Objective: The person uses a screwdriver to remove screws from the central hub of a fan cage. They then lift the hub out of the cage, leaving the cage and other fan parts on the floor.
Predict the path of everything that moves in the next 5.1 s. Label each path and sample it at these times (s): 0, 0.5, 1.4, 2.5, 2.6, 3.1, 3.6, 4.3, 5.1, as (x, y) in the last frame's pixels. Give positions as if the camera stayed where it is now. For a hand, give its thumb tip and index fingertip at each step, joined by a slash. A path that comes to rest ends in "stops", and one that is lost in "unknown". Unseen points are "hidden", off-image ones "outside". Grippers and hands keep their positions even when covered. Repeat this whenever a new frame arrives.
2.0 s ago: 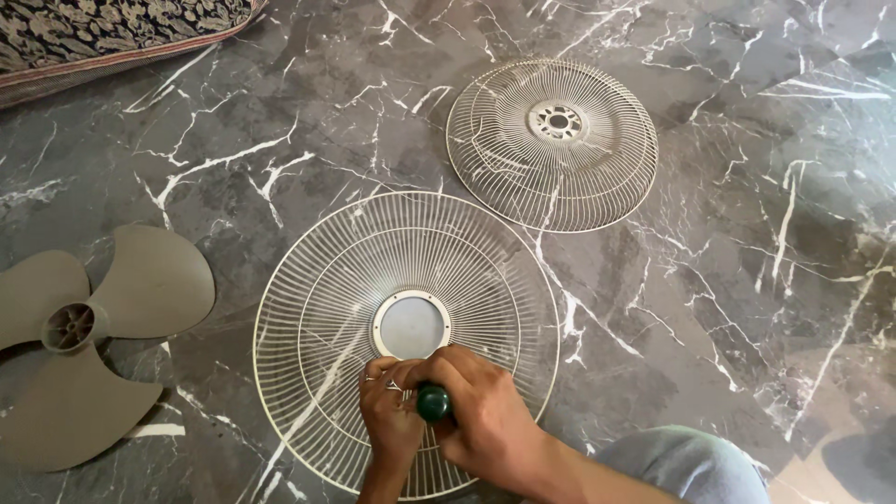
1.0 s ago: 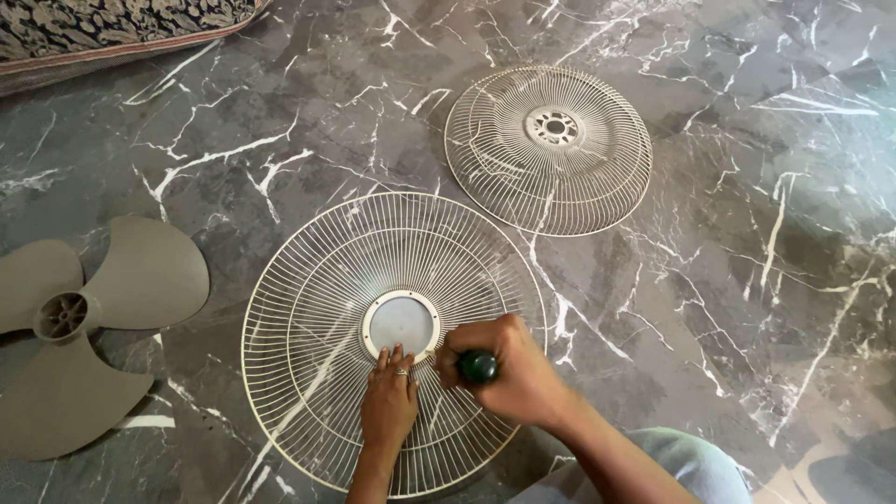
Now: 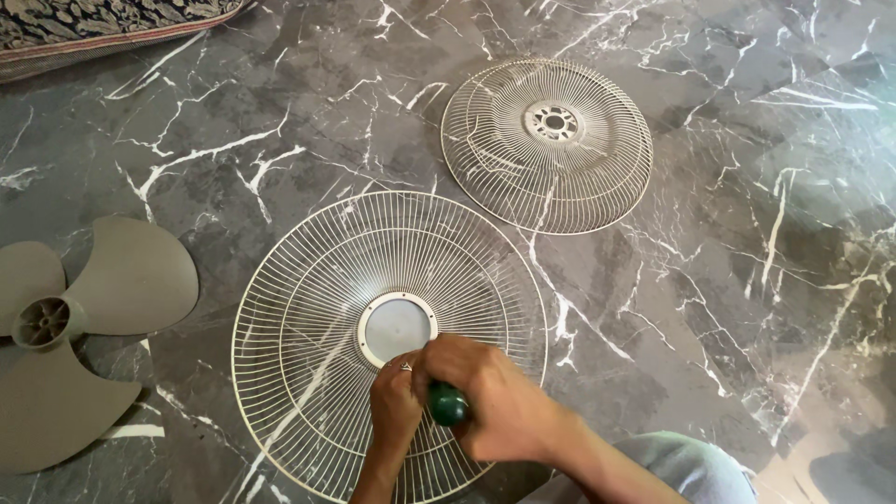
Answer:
green-handled screwdriver: (445, 400) (464, 375) (495, 312) (477, 339) (477, 332) (483, 380) (447, 382) (458, 384) (463, 373)
left hand: (427, 366)/(420, 364) (427, 362)/(423, 347) (421, 365)/(415, 359) (421, 366)/(416, 358) (420, 365)/(415, 358) (431, 364)/(424, 338) (431, 357)/(429, 347) (421, 362)/(418, 350) (422, 364)/(419, 357)
right hand: (460, 416)/(435, 395) (439, 388)/(442, 366) (460, 332)/(479, 296) (446, 363)/(469, 339) (452, 352)/(477, 323) (462, 370)/(468, 397) (434, 400)/(432, 369) (465, 393)/(430, 362) (444, 392)/(447, 367)

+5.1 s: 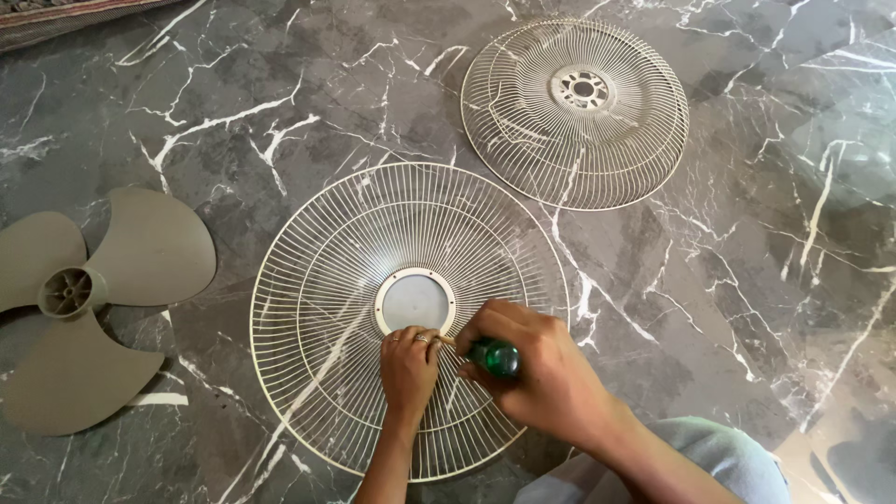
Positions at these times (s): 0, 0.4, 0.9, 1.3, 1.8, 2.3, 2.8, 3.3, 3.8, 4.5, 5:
right hand: (465, 373)/(468, 348) (469, 382)/(466, 359) (461, 383)/(457, 353) (466, 365)/(472, 332) (494, 371)/(459, 339) (467, 370)/(458, 336) (488, 372)/(464, 336) (474, 377)/(459, 348) (464, 366)/(463, 337) (479, 359)/(466, 332) (478, 368)/(465, 338)

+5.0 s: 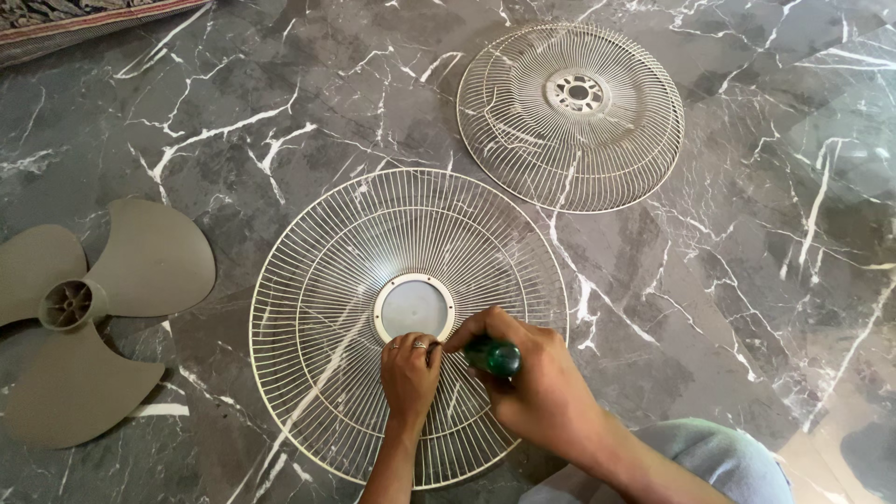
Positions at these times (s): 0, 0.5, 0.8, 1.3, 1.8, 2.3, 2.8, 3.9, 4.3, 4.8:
green-handled screwdriver: (484, 354) (478, 364) (485, 349) (483, 352) (483, 362) (475, 366) (495, 338) (494, 352) (528, 312) (565, 275)
left hand: (438, 344)/(432, 341) (438, 344)/(433, 341) (438, 344)/(432, 337) (440, 345)/(436, 345) (437, 346)/(431, 343) (439, 345)/(434, 341) (444, 356)/(429, 336) (441, 352)/(434, 348) (442, 354)/(433, 344) (435, 349)/(424, 321)
right hand: (475, 373)/(462, 343) (458, 382)/(463, 352) (467, 369)/(463, 336) (475, 371)/(462, 341) (479, 383)/(463, 350) (472, 382)/(461, 351) (486, 355)/(481, 329) (479, 371)/(474, 344) (511, 325)/(517, 303) (562, 275)/(571, 255)

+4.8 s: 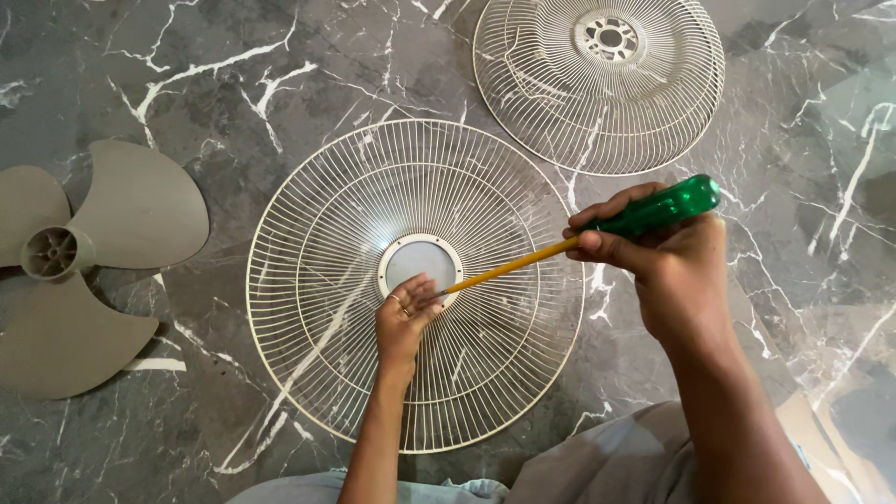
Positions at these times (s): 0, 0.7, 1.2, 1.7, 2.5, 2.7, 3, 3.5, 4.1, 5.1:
green-handled screwdriver: (588, 237) (589, 227) (566, 230) (546, 253) (566, 245) (603, 225) (676, 191) (634, 205) (792, 120) (602, 212)
large wire fan cage with ring hub: (417, 281) (417, 281) (417, 281) (417, 281) (417, 281) (417, 281) (416, 278) (423, 286) (362, 226) (323, 187)
left hand: (437, 305)/(427, 276) (421, 296)/(423, 283) (331, 276)/(332, 277) (207, 360)/(210, 358) (198, 349)/(198, 349) (265, 334)/(241, 333) (322, 348)/(320, 342) (320, 364)/(282, 338) (314, 340)/(299, 311) (335, 307)/(316, 289)
right hand: (585, 236)/(597, 214) (592, 225)/(603, 206) (579, 230)/(592, 215) (556, 259)/(578, 245) (562, 255)/(596, 239) (589, 235)/(626, 219) (658, 196)/(722, 171) (635, 191)/(648, 177) (861, 155)/(849, 132) (584, 206)/(599, 194)

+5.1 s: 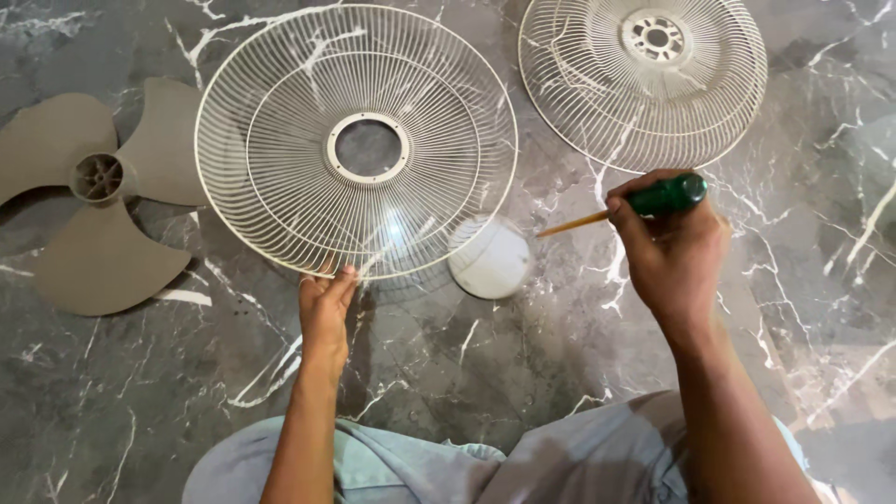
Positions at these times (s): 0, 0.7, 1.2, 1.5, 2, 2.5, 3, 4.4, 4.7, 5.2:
green-handled screwdriver: (633, 206) (628, 218) (560, 250) (491, 317) (585, 254) (590, 246) (587, 244) (567, 243) (646, 237) (681, 266)
large wire fan cage with ring hub: (361, 146) (380, 132) stops
round white hub cap: (489, 256) (489, 256) (534, 237) (523, 208) (509, 299) (509, 299) (478, 292) (462, 297) (506, 292) (501, 291)
left hand: (348, 273)/(331, 253) (384, 292)/(384, 283) (384, 289)/(383, 283) (400, 297)/(396, 289) (403, 301)/(393, 269) (462, 356)/(469, 327) (449, 339)/(445, 331) (414, 287)/(426, 290) (454, 320)/(460, 308) (446, 325)/(442, 309)
right hand: (616, 198)/(632, 188) (592, 207)/(623, 205) (526, 239)/(542, 236) (473, 313)/(489, 303) (540, 255)/(556, 257) (549, 232)/(570, 238) (542, 236)/(559, 238) (541, 253)/(560, 238) (588, 218)/(608, 213) (700, 246)/(668, 259)

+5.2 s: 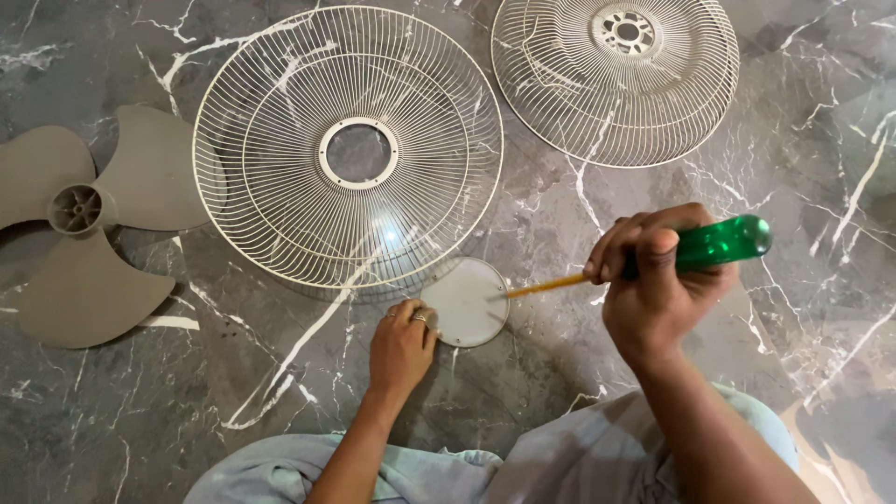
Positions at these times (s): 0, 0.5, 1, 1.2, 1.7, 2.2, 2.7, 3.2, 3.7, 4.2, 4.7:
green-handled screwdriver: (651, 259) (558, 260) (631, 271) (625, 270) (544, 245) (579, 250) (603, 179) (701, 178) (711, 188) (751, 182) (674, 222)
large wire fan cage with ring hub: (353, 148) (353, 148) (353, 148) (353, 148) (353, 148) (348, 148) (337, 161) (370, 108) (428, 214) (430, 223) (435, 220)
round white hub cap: (465, 301) (462, 303) (515, 271) (604, 253) stops
left hand: (436, 332)/(431, 316) (433, 328)/(429, 316) (444, 337)/(436, 296) (431, 322)/(423, 299) (423, 315)/(414, 293) (335, 267)/(344, 268) (348, 292)/(315, 255) (290, 286)/(251, 259) (339, 281)/(320, 252) (317, 287)/(321, 287) (332, 282)/(316, 272)
right hand: (666, 238)/(639, 252) (512, 251)/(540, 263) (630, 261)/(620, 273) (621, 269)/(613, 273) (502, 254)/(530, 242) (548, 276)/(568, 258) (564, 214)/(572, 199) (747, 155)/(739, 157) (759, 134)/(734, 147) (834, 182)/(787, 194) (742, 202)/(698, 222)

